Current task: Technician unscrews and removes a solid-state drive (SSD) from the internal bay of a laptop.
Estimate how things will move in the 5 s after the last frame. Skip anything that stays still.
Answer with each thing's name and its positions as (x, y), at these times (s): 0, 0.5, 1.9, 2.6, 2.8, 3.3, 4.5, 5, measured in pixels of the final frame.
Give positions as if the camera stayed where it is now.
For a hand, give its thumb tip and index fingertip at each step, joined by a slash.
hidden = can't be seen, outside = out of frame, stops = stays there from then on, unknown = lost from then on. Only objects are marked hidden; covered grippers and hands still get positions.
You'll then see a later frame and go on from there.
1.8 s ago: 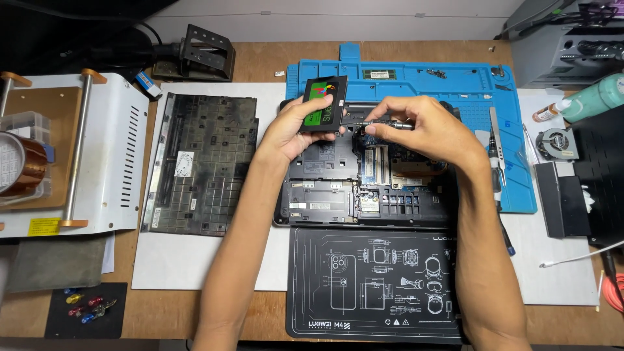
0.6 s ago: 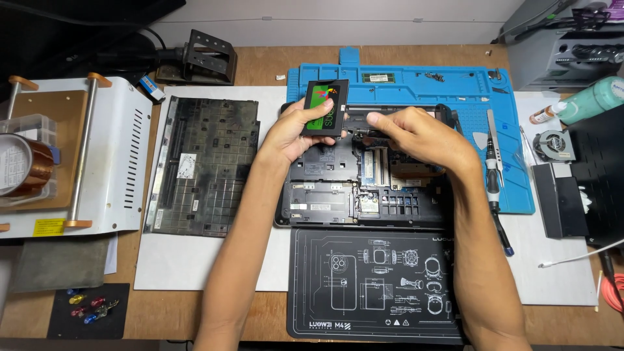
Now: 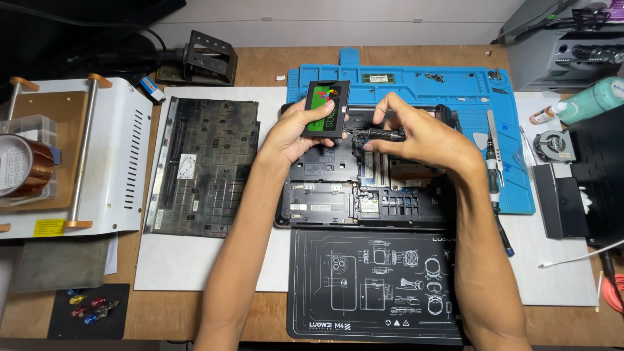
black and silver precision screwdriver: (383, 135) (383, 135) (408, 109) (385, 87) (384, 87) (386, 86) (371, 119) (372, 121)
right hand: (374, 149)/(378, 127) (364, 139)/(372, 131) (399, 112)/(400, 113) (381, 93)/(381, 92) (379, 92)/(378, 91) (374, 94)/(392, 88) (349, 127)/(343, 121) (350, 134)/(342, 118)

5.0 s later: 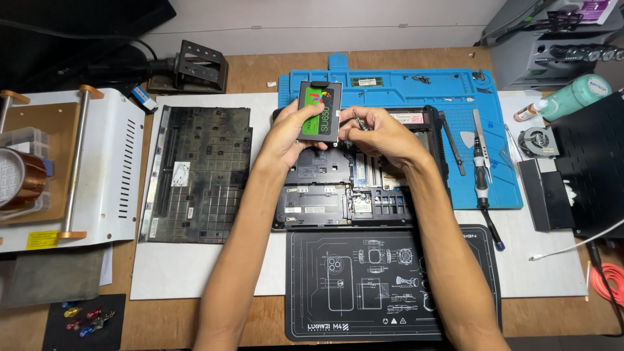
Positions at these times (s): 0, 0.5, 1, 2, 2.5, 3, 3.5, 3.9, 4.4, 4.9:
black SSD with green label: (319, 111) (324, 112) (335, 124) (338, 136) (335, 149) (338, 156) (343, 152) (333, 120) (325, 111) (329, 117)
black metal drive caddy: (319, 112) (324, 113) (335, 125) (338, 137) (334, 151) (336, 159) (341, 155) (332, 125) (325, 112) (329, 118)
black and silver precision screwdriver: (363, 124) (361, 123) (385, 107) (380, 115) (393, 125) (382, 123) (383, 120) (389, 113) (381, 114) (385, 119)
left hand: (324, 105)/(323, 100) (325, 100)/(328, 102) (341, 114)/(344, 117) (339, 114)/(346, 116) (350, 134)/(351, 132) (356, 152)/(353, 140) (352, 161)/(357, 135) (325, 103)/(322, 96) (335, 100)/(331, 100) (345, 118)/(340, 109)
right hand: (342, 137)/(333, 122) (348, 137)/(338, 124) (366, 119)/(357, 106) (368, 129)/(356, 121) (373, 140)/(358, 122) (352, 135)/(343, 120) (355, 134)/(353, 119) (368, 125)/(363, 123) (358, 125)/(352, 121) (362, 133)/(352, 123)

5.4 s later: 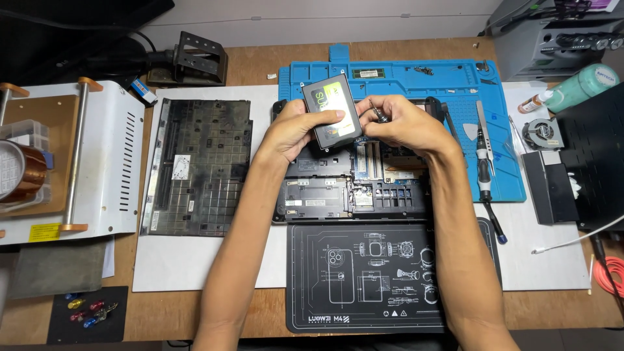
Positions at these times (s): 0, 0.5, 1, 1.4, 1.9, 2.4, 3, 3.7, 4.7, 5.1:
black SSD with green label: (331, 111) (341, 121) (343, 123) (345, 127) (332, 107) (332, 107) (337, 108) (334, 107) (320, 100) (315, 98)
black metal drive caddy: (331, 112) (341, 123) (343, 125) (345, 129) (333, 109) (333, 109) (340, 111) (339, 111) (354, 100) (365, 90)
black and silver precision screwdriver: (381, 115) (393, 102) (395, 103) (393, 104) (390, 110) (389, 111) (388, 113) (382, 115) (391, 105) (411, 94)
left hand: (346, 112)/(340, 104) (358, 128)/(355, 113) (357, 131)/(356, 116) (357, 135)/(355, 122) (347, 107)/(342, 101) (348, 108)/(343, 100) (350, 107)/(346, 102) (350, 109)/(326, 92) (313, 84)/(327, 84) (308, 89)/(313, 85)
right hand: (366, 133)/(351, 120) (368, 113)/(361, 103) (371, 114)/(363, 103) (374, 119)/(363, 105) (369, 126)/(357, 110) (368, 129)/(353, 110) (373, 133)/(352, 112) (359, 131)/(349, 110) (374, 111)/(362, 95) (390, 99)/(382, 87)

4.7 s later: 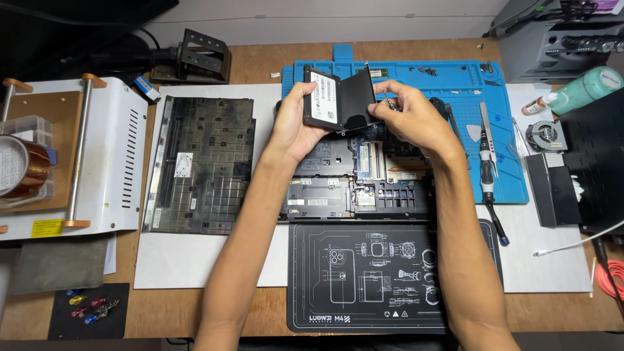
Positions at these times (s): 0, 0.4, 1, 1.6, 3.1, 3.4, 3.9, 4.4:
black SSD with green label: (323, 99) (318, 97) (350, 102) (352, 104) (356, 110) (358, 104) (366, 99) (368, 89)
black metal drive caddy: (357, 99) (369, 90) (360, 111) (360, 113) (359, 119) (360, 111) (356, 106) (360, 105)
black and silver precision screwdriver: (394, 105) (415, 95) (406, 104) (404, 103) (405, 104) (411, 99) (416, 94) (423, 91)
left hand: (317, 84)/(330, 83) (312, 88)/(316, 84) (343, 109)/(340, 83) (345, 105)/(337, 88) (346, 107)/(338, 80) (343, 101)/(331, 75) (347, 99)/(346, 90) (334, 86)/(344, 83)
right hand: (377, 111)/(365, 95) (394, 100)/(385, 87) (389, 110)/(375, 99) (384, 114)/(371, 101) (376, 116)/(375, 112) (382, 110)/(379, 102) (389, 92)/(387, 96) (397, 89)/(388, 92)

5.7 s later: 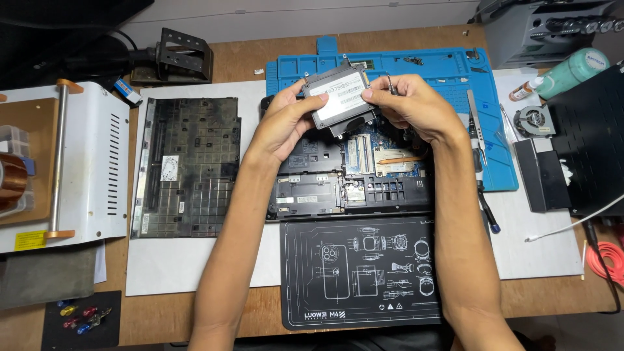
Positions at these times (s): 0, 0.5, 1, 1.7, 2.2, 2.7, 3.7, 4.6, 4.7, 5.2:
black SSD with green label: (340, 98) (340, 97) (337, 96) (337, 98) (322, 96) (202, 228) (142, 267) (149, 263) stops
black metal drive caddy: (340, 98) (340, 97) (338, 96) (339, 98) (323, 97) (203, 227) (151, 266) (156, 263) stops
black and silver precision screwdriver: (394, 90) (394, 89) (390, 89) (391, 90) (380, 92) (253, 195) (154, 238) (402, 78) (427, 74) (460, 78)
left hand: (333, 94)/(327, 72) (333, 102)/(331, 86) (331, 102)/(327, 83) (331, 105)/(326, 83) (312, 102)/(313, 83) (203, 241)/(192, 220) (153, 286)/(122, 281) (286, 155)/(284, 144) (316, 134)/(312, 119) (347, 99)/(347, 81)
right hand: (366, 95)/(362, 98) (366, 95)/(365, 98) (367, 97)/(366, 99) (364, 97)/(364, 101) (351, 95)/(350, 87) (226, 213)/(216, 194) (157, 251)/(155, 237) (386, 91)/(393, 67) (423, 89)/(418, 64) (448, 84)/(449, 72)

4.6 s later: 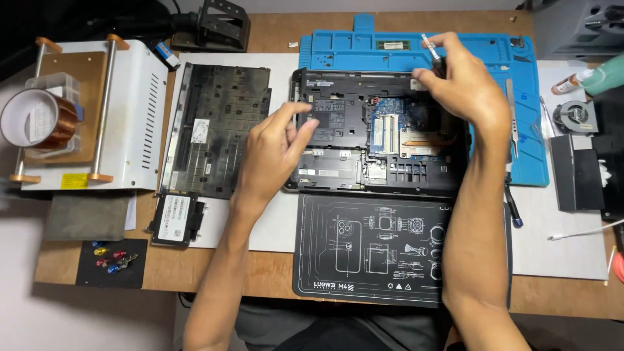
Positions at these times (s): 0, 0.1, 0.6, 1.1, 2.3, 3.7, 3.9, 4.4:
black and silver precision screwdriver: (437, 60) (463, 59) (498, 66) (448, 48) (427, 57) (359, 78) (324, 96) (312, 98)
left hand: (312, 125)/(311, 114) (344, 107)/(341, 92) (378, 76)/(380, 59) (343, 67)/(346, 51) (358, 105)/(383, 99) (326, 71)/(331, 66) (322, 65)/(326, 61) (312, 62)/(314, 58)
right hand: (419, 73)/(429, 49) (457, 74)/(455, 48) (484, 72)/(487, 58) (430, 51)/(433, 58) (411, 69)/(411, 62) (346, 94)/(345, 91) (312, 115)/(312, 109) (302, 117)/(299, 111)

